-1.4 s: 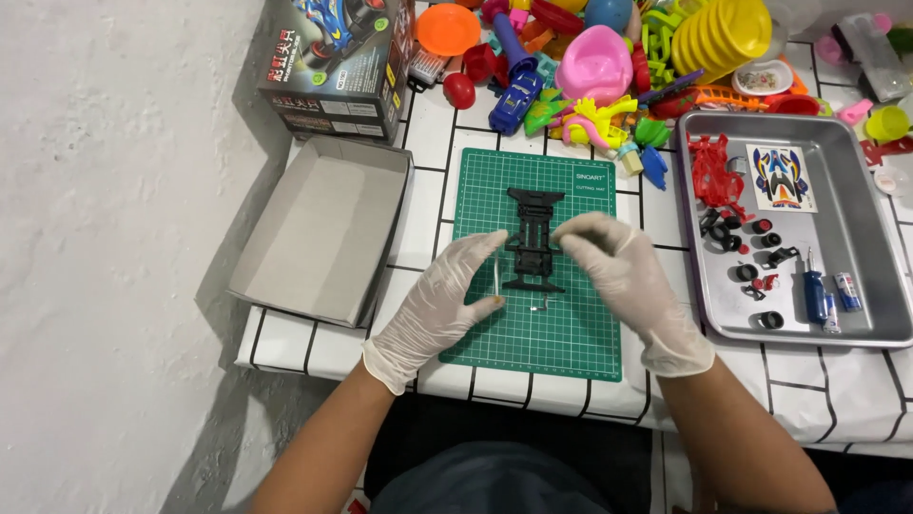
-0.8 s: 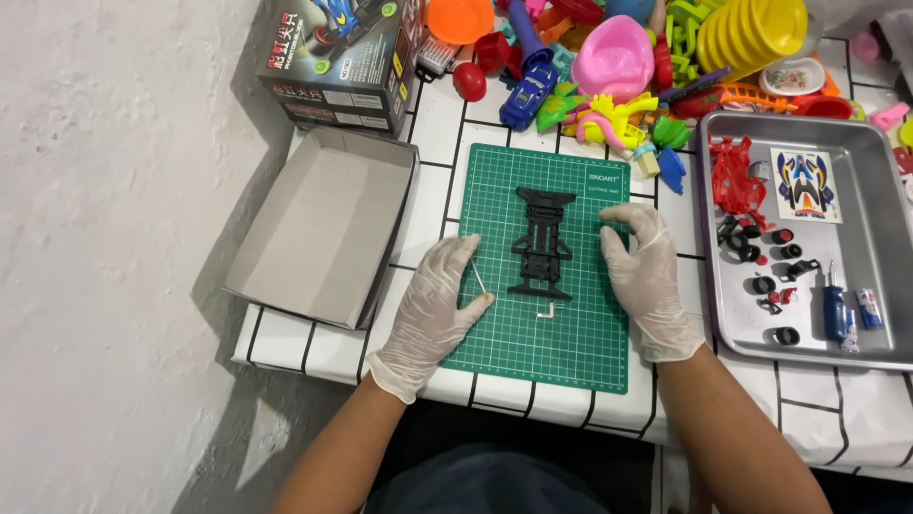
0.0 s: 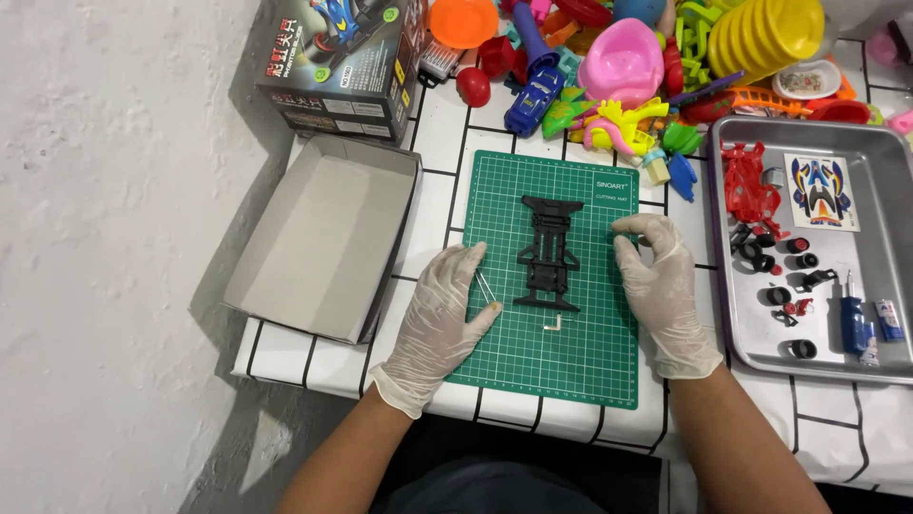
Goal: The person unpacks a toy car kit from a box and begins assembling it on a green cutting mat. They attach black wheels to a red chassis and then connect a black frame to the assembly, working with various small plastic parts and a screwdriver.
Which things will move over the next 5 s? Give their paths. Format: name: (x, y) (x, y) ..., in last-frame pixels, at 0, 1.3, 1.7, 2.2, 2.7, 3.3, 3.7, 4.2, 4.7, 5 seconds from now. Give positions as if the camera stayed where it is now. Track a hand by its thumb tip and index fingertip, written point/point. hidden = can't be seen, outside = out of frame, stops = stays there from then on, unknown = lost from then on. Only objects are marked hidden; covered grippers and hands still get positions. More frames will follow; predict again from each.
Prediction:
red toy car body: (747, 183) (750, 181) (743, 175) (832, 168) (640, 250) (634, 244) (613, 254) (598, 248) stops
black toy car chassis: (548, 254) (548, 254) (548, 254) (548, 254) (548, 254) (565, 268) (559, 262) (546, 258) (554, 256) (561, 257)
left hand: (500, 304)/(484, 242) (500, 304)/(494, 247) (507, 308)/(494, 251) (535, 301)/(537, 287) (637, 280)/(626, 252) (588, 280)/(591, 235) (564, 310)/(563, 237) (552, 300)/(555, 239) stops
right hand: (619, 240)/(615, 227) (750, 227)/(757, 216) (744, 221)/(752, 214) (842, 224)/(841, 211) (646, 315)/(648, 295) (610, 298)/(637, 245) (603, 297)/(620, 255) (590, 292)/(608, 252) stops

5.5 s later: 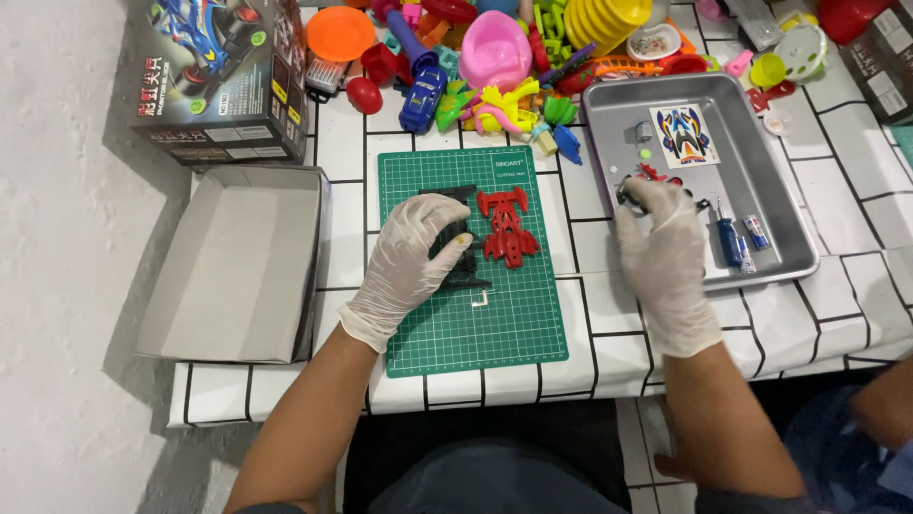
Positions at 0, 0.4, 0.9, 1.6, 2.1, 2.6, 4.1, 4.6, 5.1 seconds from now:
black toy wheel: (648, 201) (649, 197) (649, 192) (475, 175) (476, 175) (478, 178) (483, 183) (483, 187) (504, 152)
left hand: (475, 240)/(471, 212) (538, 245)/(540, 225) (536, 232)/(540, 213) (464, 169)/(465, 154) (470, 174)/(476, 159) (471, 181)/(472, 166) (481, 186)/(479, 172) (485, 190)/(480, 175) (446, 166)/(438, 136)
right hand: (613, 216)/(625, 182) (638, 218)/(643, 176) (636, 211)/(643, 181) (471, 184)/(466, 155) (478, 187)/(481, 162) (475, 189)/(478, 162) (491, 187)/(489, 177) (492, 179)/(484, 172) (501, 158)/(506, 146)

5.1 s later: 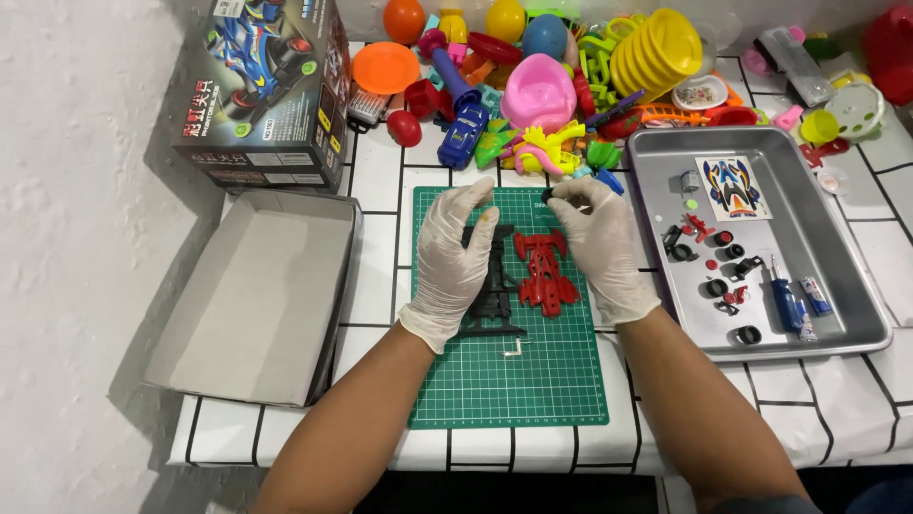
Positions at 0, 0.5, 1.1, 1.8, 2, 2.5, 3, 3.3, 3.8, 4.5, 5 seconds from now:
black toy wheel: (733, 251) (733, 251) (733, 251) (740, 249) (742, 249) (746, 247) (736, 227) (594, 201) (531, 212) (535, 219) (533, 221)
left hand: (495, 210)/(490, 178) (496, 212)/(493, 180) (501, 213)/(501, 183) (538, 227)/(538, 211) (550, 234)/(549, 217) (553, 240)/(556, 226) (557, 247)/(555, 226) (552, 245)/(539, 200) (530, 223)/(524, 199) (523, 221)/(525, 202) (522, 221)/(523, 208)
right hand: (545, 202)/(551, 190) (541, 205)/(542, 195) (545, 207)/(544, 197) (687, 266)/(684, 246) (704, 257)/(700, 239) (738, 254)/(745, 243) (709, 236)/(731, 216) (595, 204)/(596, 186) (544, 216)/(543, 195) (532, 232)/(538, 203) (527, 235)/(538, 206)

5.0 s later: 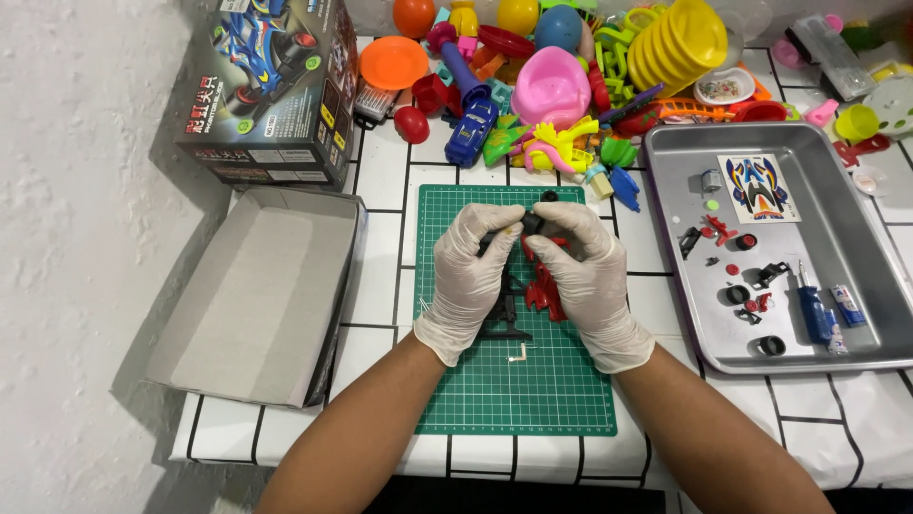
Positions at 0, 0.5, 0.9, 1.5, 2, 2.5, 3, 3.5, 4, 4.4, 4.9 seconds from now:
black toy wheel: (531, 224) (532, 221) (534, 220) (535, 221) (534, 223) (534, 224) (561, 206) (548, 215) stops
left hand: (521, 223)/(522, 210) (526, 226)/(523, 201) (534, 232)/(526, 200) (534, 232)/(531, 201) (532, 228)/(532, 204) (530, 226)/(525, 196) (527, 226)/(524, 185) (505, 219)/(500, 185) (503, 216)/(503, 186) (503, 217)/(503, 186) (521, 225)/(522, 194)
right hand: (528, 238)/(539, 207) (531, 235)/(549, 196) (542, 226)/(544, 204) (541, 228)/(541, 205) (536, 228)/(538, 208) (544, 223)/(539, 206) (562, 215)/(569, 194) (551, 223)/(555, 208) (561, 212)/(547, 194) (553, 212)/(536, 201) (589, 202)/(583, 184)

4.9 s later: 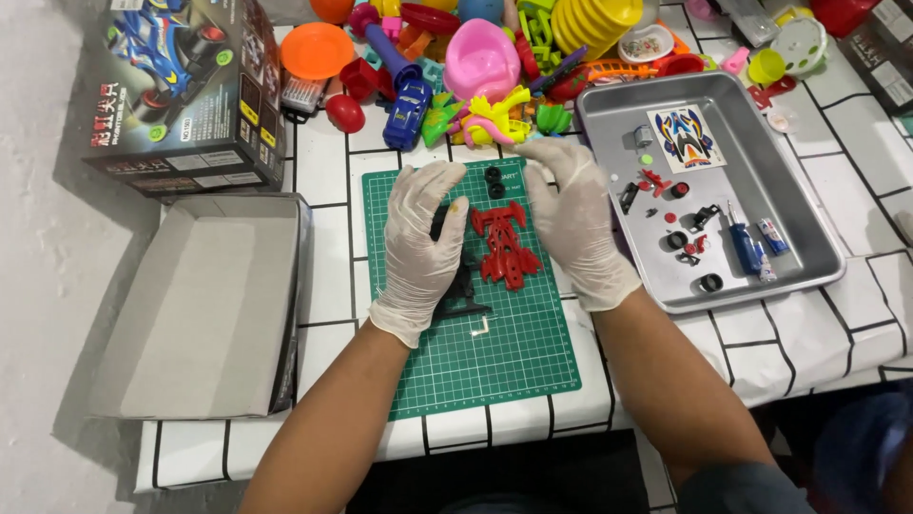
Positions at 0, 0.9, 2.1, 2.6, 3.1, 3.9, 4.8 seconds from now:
black toy wheel: (709, 283) (709, 283) (709, 283) (715, 282) (562, 202) (480, 193) (476, 198)
black wheel hub with red center: (679, 190) (695, 172) hidden hidden hidden hidden hidden
left hand: (465, 196)/(461, 165) (467, 202)/(466, 171) (471, 203)/(469, 172) (472, 205)/(470, 174) (490, 219)/(481, 183) (477, 201)/(475, 170) (484, 205)/(477, 176)
right hand: (532, 167)/(522, 149) (698, 166)/(695, 160) (710, 241)/(707, 240) (711, 288)/(722, 286) (552, 211)/(567, 183) (482, 209)/(495, 184) (474, 215)/(483, 172)

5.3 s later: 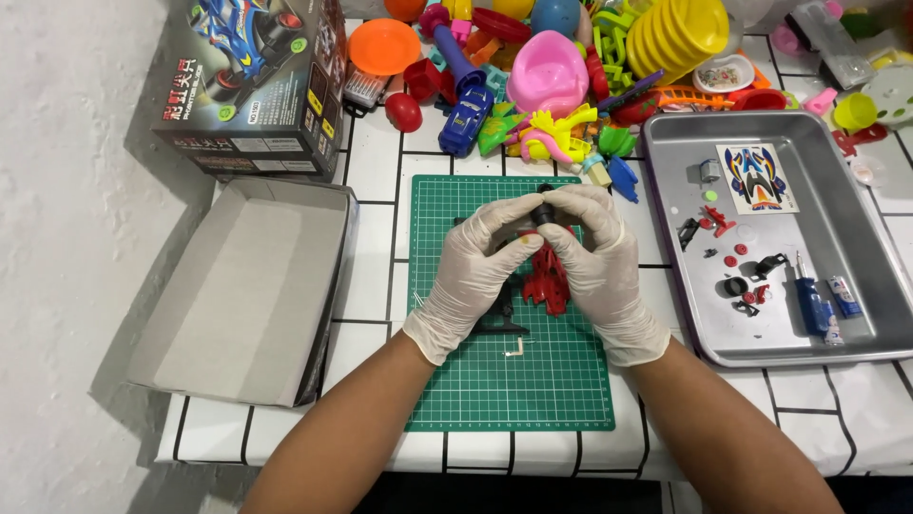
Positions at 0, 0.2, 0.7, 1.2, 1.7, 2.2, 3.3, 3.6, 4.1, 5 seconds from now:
black toy wheel: (542, 214) (544, 215) (546, 218) (537, 219) (538, 220) (526, 219) (563, 208) (563, 207) (576, 213) (576, 213)
black toy tire: (735, 287) (735, 287) (735, 287) (735, 287) (735, 287) (735, 287) (735, 287) (735, 287) (749, 277) (773, 259)
left hand: (542, 240)/(537, 198) (541, 236)/(536, 200) (534, 231)/(536, 201) (532, 227)/(530, 203) (532, 224)/(536, 207) (526, 220)/(521, 201) (490, 208)/(498, 186) (489, 207)/(498, 185) (518, 222)/(521, 204) (538, 231)/(542, 223)
right hand: (542, 223)/(551, 190) (540, 223)/(546, 197) (541, 229)/(551, 200) (539, 230)/(544, 200) (540, 228)/(547, 207) (526, 234)/(535, 200) (567, 216)/(568, 201) (568, 216)/(569, 203) (677, 226)/(674, 214) (772, 268)/(777, 258)

